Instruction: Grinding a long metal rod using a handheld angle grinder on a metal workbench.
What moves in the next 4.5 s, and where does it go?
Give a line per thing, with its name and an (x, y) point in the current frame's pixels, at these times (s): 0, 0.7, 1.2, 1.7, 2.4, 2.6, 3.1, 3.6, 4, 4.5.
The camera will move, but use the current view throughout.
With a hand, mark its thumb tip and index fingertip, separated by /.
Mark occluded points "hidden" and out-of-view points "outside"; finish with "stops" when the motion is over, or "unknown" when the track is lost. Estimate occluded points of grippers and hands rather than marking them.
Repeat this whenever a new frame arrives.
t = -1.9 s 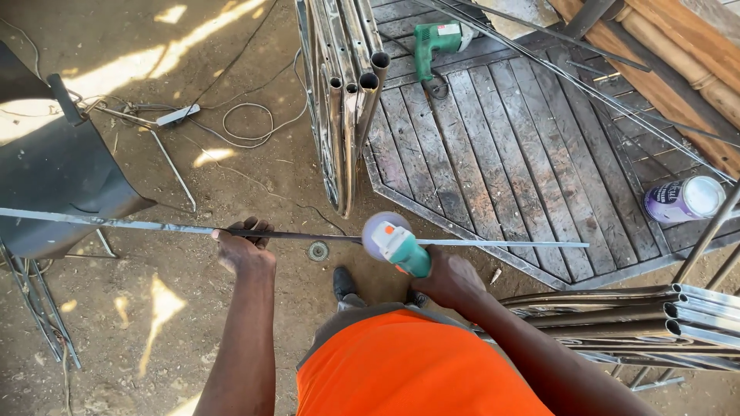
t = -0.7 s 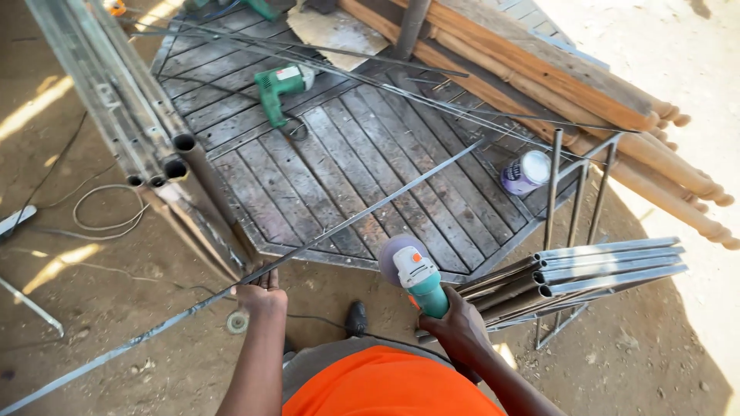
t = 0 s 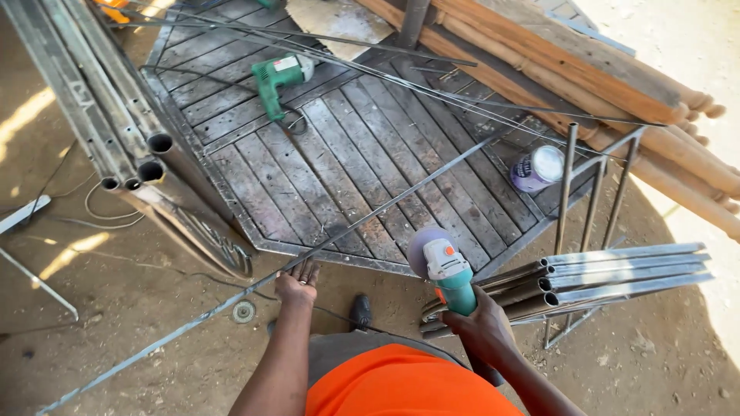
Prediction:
teal angle grinder with purple disc: (451, 277) (404, 278) (358, 308) (351, 309) (393, 237) (384, 240) (351, 260) (280, 303) (221, 342) (236, 322)
long flat metal rod: (312, 252) (317, 248) (265, 261) (144, 322) (154, 344) (156, 343) (146, 363) (137, 379) (151, 367) (167, 343)
left hand: (279, 274)/(299, 258) (166, 379)/(172, 369) (110, 362)/(128, 352) outside/(16, 403) outside outside outside outside outside outside
right hand: (441, 315)/(453, 296) (395, 316)/(408, 308) (343, 347)/(362, 342) (335, 350)/(350, 339) (385, 266)/(405, 242) (380, 269)/(401, 241) (354, 292)/(367, 264) (292, 343)/(305, 308) (234, 383)/(250, 344) (242, 368)/(267, 331)

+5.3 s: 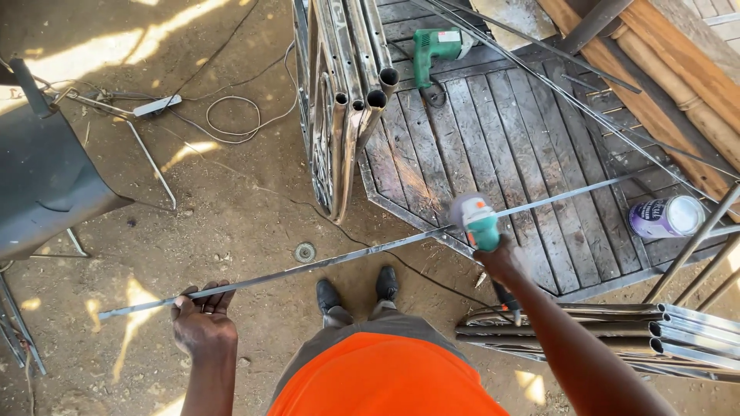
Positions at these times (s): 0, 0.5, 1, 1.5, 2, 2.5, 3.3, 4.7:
teal angle grinder with purple disc: (481, 225) (487, 236) (469, 235) (449, 240) (480, 233) (376, 257) (344, 276) (504, 230)
left hand: (184, 305)/(190, 291) (186, 303)/(192, 293) (187, 302)/(195, 290) (191, 303)/(198, 293) (192, 304)/(198, 295) (188, 308)/(199, 295) (184, 302)/(197, 291) (199, 312)/(207, 303)
right hand: (472, 256)/(494, 238) (477, 264)/(500, 250) (464, 264)/(482, 250) (449, 270)/(468, 252) (471, 263)/(492, 247) (386, 292)/(397, 270) (356, 313)/(367, 283) (497, 256)/(508, 253)

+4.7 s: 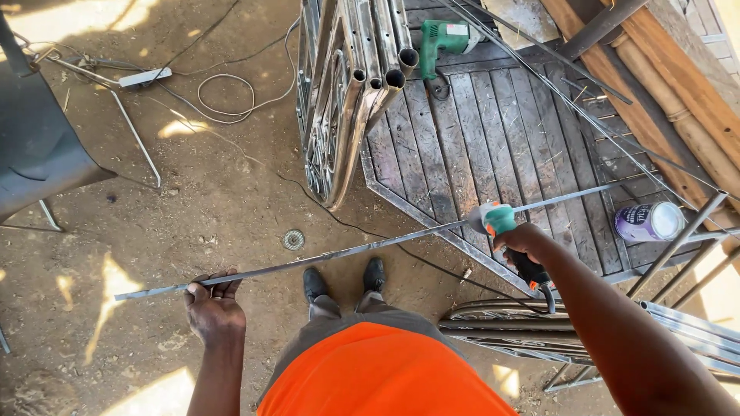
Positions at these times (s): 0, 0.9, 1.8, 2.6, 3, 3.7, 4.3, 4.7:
teal angle grinder with purple disc: (501, 224) (476, 228) (449, 231) (455, 231) (450, 222) (412, 231) (360, 244) (312, 252)
long flat metal rod: (399, 239) (397, 241) (395, 230) (395, 236) (390, 237) (379, 239) (386, 230) (382, 224)
left hand: (191, 290)/(200, 282) (194, 288)/(201, 281) (190, 274)/(194, 265) (196, 287)/(199, 278) (187, 278)/(195, 272) (182, 281)/(195, 273) (178, 267)/(192, 260) (172, 258)/(187, 250)
right hand: (492, 250)/(503, 247) (477, 260)/(483, 252) (442, 262)/(454, 247) (453, 261)/(465, 255) (454, 253)/(458, 246) (415, 265)/(425, 252) (362, 281)/(379, 254) (320, 287)/(341, 259)

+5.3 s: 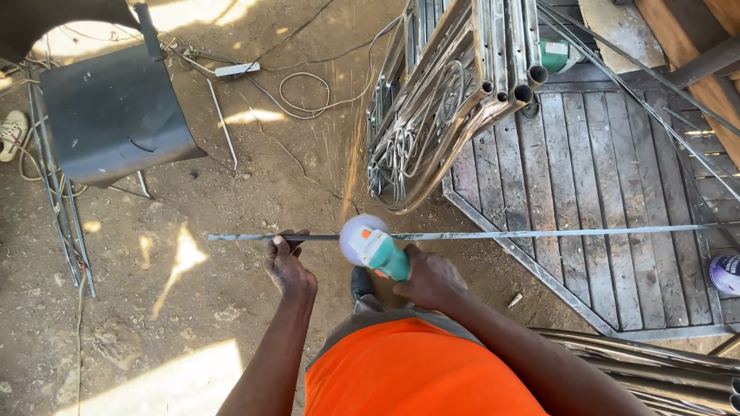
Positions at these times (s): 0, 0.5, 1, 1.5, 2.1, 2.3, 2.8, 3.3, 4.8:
teal angle grinder with purple disc: (380, 252) (412, 247) (409, 251) (421, 247) (492, 247) (435, 252) (557, 253) (482, 251) (643, 251)
left hand: (278, 239)/(289, 234) (278, 244)/(290, 239) (278, 242)/(291, 237) (277, 244)/(289, 238) (275, 252)/(290, 244) (271, 253)/(286, 245) (271, 261)/(286, 254) (277, 254)/(287, 242) (211, 268)/(220, 261)
right hand: (389, 286)/(406, 258) (421, 287)/(429, 258) (415, 288)/(427, 258) (429, 284)/(442, 258) (488, 284)/(500, 272) (440, 288)/(455, 266) (545, 278)/(555, 271) (494, 288)/(499, 265) (621, 281)/(627, 278)

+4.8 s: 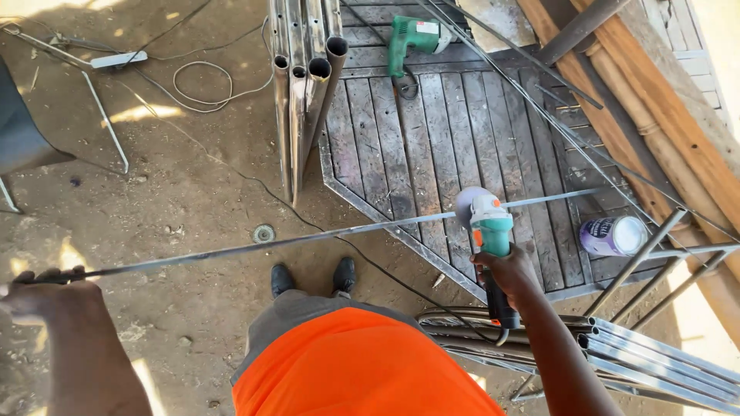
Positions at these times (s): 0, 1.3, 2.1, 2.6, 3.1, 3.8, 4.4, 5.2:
teal angle grinder with purple disc: (493, 228) (325, 243) (307, 243) (268, 244) (228, 249) (436, 251) (442, 266) (468, 280)
long flat metal rod: (353, 230) (285, 237) (266, 252) (240, 241) (278, 237) (291, 222) (341, 233) (373, 212)
left hand: (16, 290)/(29, 280) (33, 267)/(37, 269) (19, 273)/(33, 268) (16, 256)/(31, 251) (11, 266)/(22, 260) (10, 244)/(13, 243) (66, 247)/(58, 245) (192, 215)/(198, 202)
right hand: (474, 259)/(482, 255) (328, 287)/(343, 260) (309, 289)/(330, 261) (266, 291)/(293, 254) (229, 290)/(261, 251) (420, 283)/(435, 277) (425, 302)/(436, 292) (443, 313)/(459, 306)

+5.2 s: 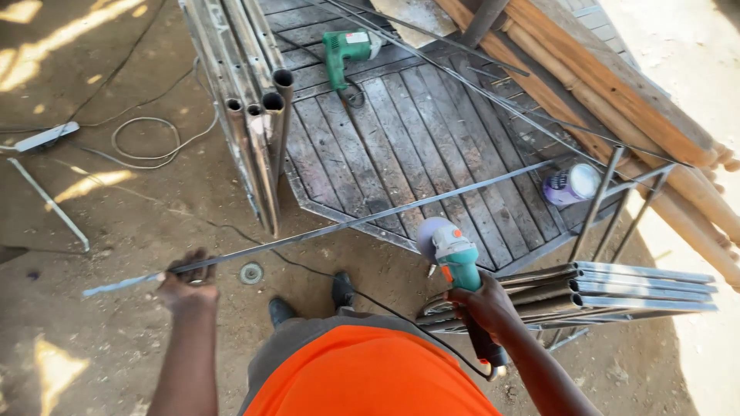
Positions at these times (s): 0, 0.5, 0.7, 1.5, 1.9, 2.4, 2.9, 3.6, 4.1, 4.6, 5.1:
teal angle grinder with purple disc: (458, 260) (434, 256) (421, 258) (381, 249) (362, 254) (324, 267) (280, 284) (372, 247) (296, 273) (337, 257) (299, 268)
long flat metal rod: (353, 223) (411, 215) (411, 214) (404, 217) (393, 220) (395, 226) stops
left hand: (175, 275)/(178, 261) (271, 271)/(287, 262) (233, 290)/(233, 282) (230, 277)/(235, 278) (224, 287)/(229, 283) (224, 294)/(231, 291) (226, 297)/(232, 293) (227, 294)/(233, 288) stops
right hand: (445, 297)/(457, 286) (424, 294)/(436, 287) (413, 295)/(425, 289) (374, 286)/(390, 272) (360, 290)/(376, 274) (329, 305)/(345, 281) (291, 322)/(306, 291) (370, 284)/(384, 268) (302, 313)/(322, 281) (340, 298)/(356, 269) (304, 311)/(322, 278)

